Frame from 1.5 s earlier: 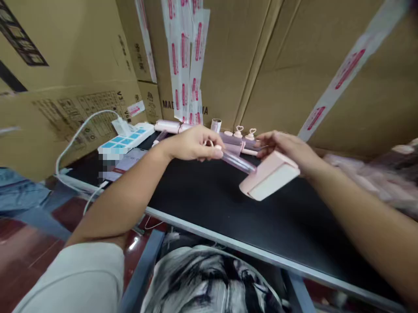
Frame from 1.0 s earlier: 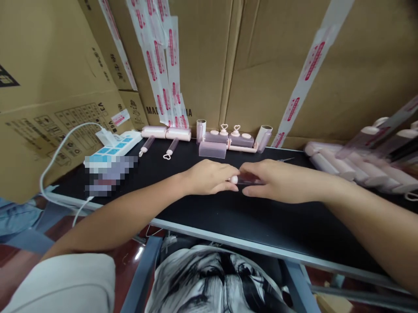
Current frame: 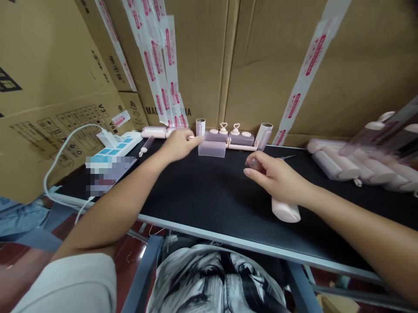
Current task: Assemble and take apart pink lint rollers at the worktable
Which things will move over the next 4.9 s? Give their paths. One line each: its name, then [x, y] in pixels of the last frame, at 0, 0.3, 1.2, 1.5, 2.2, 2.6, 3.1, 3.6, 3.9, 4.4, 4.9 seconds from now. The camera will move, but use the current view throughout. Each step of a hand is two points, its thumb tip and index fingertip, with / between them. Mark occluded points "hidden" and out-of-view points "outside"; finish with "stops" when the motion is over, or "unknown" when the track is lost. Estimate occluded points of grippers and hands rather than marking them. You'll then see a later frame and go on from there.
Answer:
pink lint roller frame: [285, 208] [276, 209] [279, 209] [278, 209] [258, 180] [237, 152] [226, 184] [225, 188] [228, 190] [232, 187] [227, 185]
clear purple roller handle: [253, 163] [251, 171] [253, 172] [253, 172] [273, 158] [255, 157] [232, 212] [226, 215] [229, 217] [238, 214] [228, 209]
white adhesive roll: hidden hidden hidden hidden [241, 181] [224, 154] [229, 171] [228, 176] [231, 177] [229, 165] [224, 160]
pink heart-loop handle cap: [201, 155] [190, 143] [214, 135] [224, 131] [225, 140] stops
left hand: [207, 140]/[192, 148] [192, 147]/[186, 144] [202, 133]/[195, 133] [222, 143]/[218, 140] [245, 200]/[254, 168] [233, 165]/[228, 145] [232, 185]/[232, 177] [231, 184]/[234, 179] [235, 185]/[236, 181] [235, 172]/[230, 162] [227, 173]/[228, 152]
right hand: [245, 171]/[249, 169] [241, 178]/[243, 173] [242, 178]/[243, 173] [243, 179]/[244, 174] [277, 137]/[277, 149] [258, 148]/[261, 159] [241, 183]/[244, 169] [239, 182]/[244, 176] [243, 185]/[247, 178] [244, 180]/[247, 172] [241, 172]/[240, 164]

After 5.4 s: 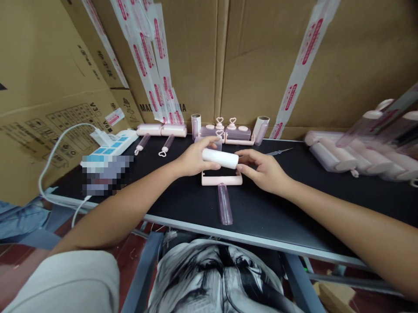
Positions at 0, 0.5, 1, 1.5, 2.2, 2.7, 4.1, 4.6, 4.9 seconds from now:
white adhesive roll: [220, 158] [224, 150] [226, 151] [227, 153] [227, 150] [227, 151] [246, 143] [242, 147] [242, 147]
round pink roll end plug: hidden hidden hidden [247, 158] [249, 150] [246, 152] [249, 148] [230, 142] [221, 140]
left hand: [219, 168]/[220, 141] [217, 153]/[206, 138] [219, 153]/[206, 138] [219, 156]/[206, 142] [220, 150]/[203, 140] [227, 152]/[208, 144] [214, 141]/[211, 136] [235, 137]/[234, 139] [208, 131]/[208, 132]
right hand: [237, 167]/[234, 157] [241, 159]/[242, 152] [243, 159]/[244, 153] [243, 159]/[242, 154] [247, 152]/[244, 147] [252, 148]/[243, 152] [249, 152]/[245, 146] [252, 148]/[244, 144] [250, 151]/[242, 146]

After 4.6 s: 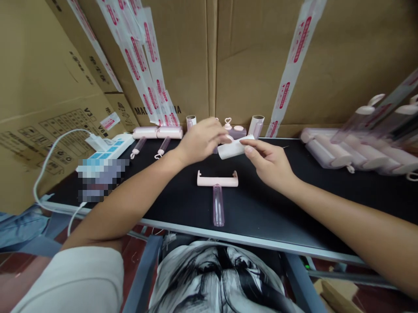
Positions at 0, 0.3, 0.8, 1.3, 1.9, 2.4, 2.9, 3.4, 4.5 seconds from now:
pink lint roller frame: [217, 181] [217, 181] [217, 181] [217, 181] [217, 181] [217, 181] [217, 181] [217, 182] [248, 170]
white adhesive roll: [236, 148] [236, 148] [236, 149] [229, 153] [180, 132] [185, 136] stops
round pink roll end plug: [224, 143] [216, 141] [206, 138] [201, 139] [195, 140] stops
left hand: [227, 138]/[228, 140] [203, 133]/[203, 134] [208, 141]/[207, 141] [229, 164]/[236, 139] [184, 134]/[178, 124] [188, 137]/[185, 130] [191, 137]/[188, 131] [190, 131]/[186, 125] [245, 188]/[239, 173]
right hand: [245, 149]/[238, 145] [243, 152]/[236, 147] [243, 154]/[236, 148] [238, 164]/[231, 157] [233, 177]/[225, 169] [232, 178]/[223, 173] [231, 180]/[222, 175] [229, 183]/[223, 178] [234, 177]/[237, 174]

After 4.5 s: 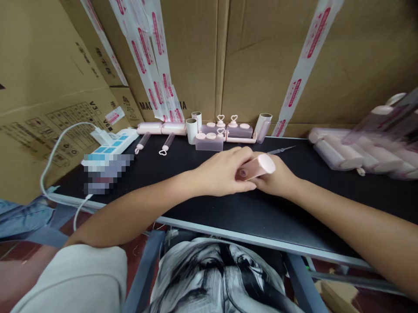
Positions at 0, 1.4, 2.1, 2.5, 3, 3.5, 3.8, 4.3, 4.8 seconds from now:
pink lint roller frame: [255, 168] [244, 184] [218, 168] [218, 168] [221, 172] [222, 170] [219, 169] [222, 173] [222, 175]
small screwdriver: [280, 150] [280, 150] [273, 145] [240, 175] [240, 176] [237, 178] [243, 170] [239, 175] [238, 177]
left hand: [252, 186]/[246, 170] [260, 187]/[253, 175] [229, 157]/[224, 159] [227, 144]/[231, 157] [234, 148]/[221, 171] [231, 144]/[230, 164] [230, 145]/[233, 157] [236, 156]/[221, 176] [240, 156]/[216, 176]
right hand: [240, 174]/[243, 172] [237, 174]/[238, 167] [275, 152]/[267, 139] [246, 181]/[242, 186] [245, 181]/[242, 191] [242, 182]/[237, 190] [247, 173]/[239, 177] [243, 179]/[229, 178] [242, 181]/[229, 179]

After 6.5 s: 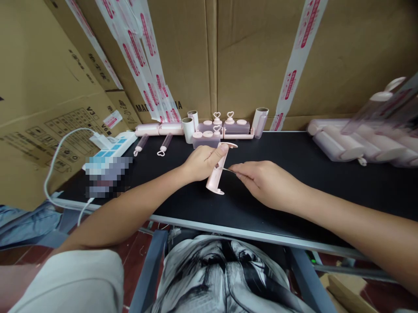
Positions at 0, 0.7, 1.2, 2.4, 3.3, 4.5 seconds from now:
pink lint roller frame: [217, 168] [218, 170] [217, 170] [217, 170] [218, 172] [238, 176]
left hand: [229, 145]/[214, 171] [230, 148]/[217, 171] [233, 149]/[214, 169] [227, 147]/[212, 170] [232, 151]/[213, 172] [234, 189]/[238, 174]
right hand: [238, 175]/[229, 177] [238, 174]/[226, 172] [238, 174]/[224, 170] [236, 175]/[225, 175] [237, 178]/[228, 177] [231, 183]/[237, 186]

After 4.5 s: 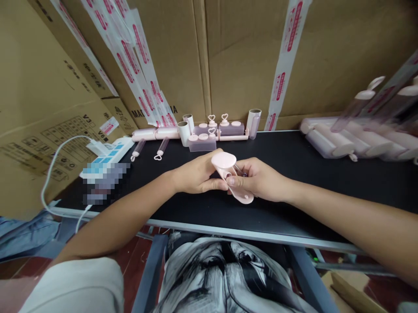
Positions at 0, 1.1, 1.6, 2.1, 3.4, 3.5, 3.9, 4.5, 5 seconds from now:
pink lint roller frame: [232, 177] [239, 155] [236, 159] [234, 162] [201, 152] stops
clear purple roller handle: hidden [175, 134] [181, 140] [183, 142] hidden hidden hidden hidden [182, 140]
left hand: [229, 190]/[233, 175] [177, 120]/[174, 120] [183, 134]/[180, 131] [186, 137]/[179, 128] [192, 155]/[188, 151] [191, 154]/[189, 149] [190, 149]/[189, 145] [190, 146]/[188, 144] [160, 120]/[158, 127]
right hand: [225, 185]/[232, 187] [232, 153]/[238, 162] [228, 158]/[235, 164] [227, 161]/[234, 167] [231, 160]/[232, 165] stops

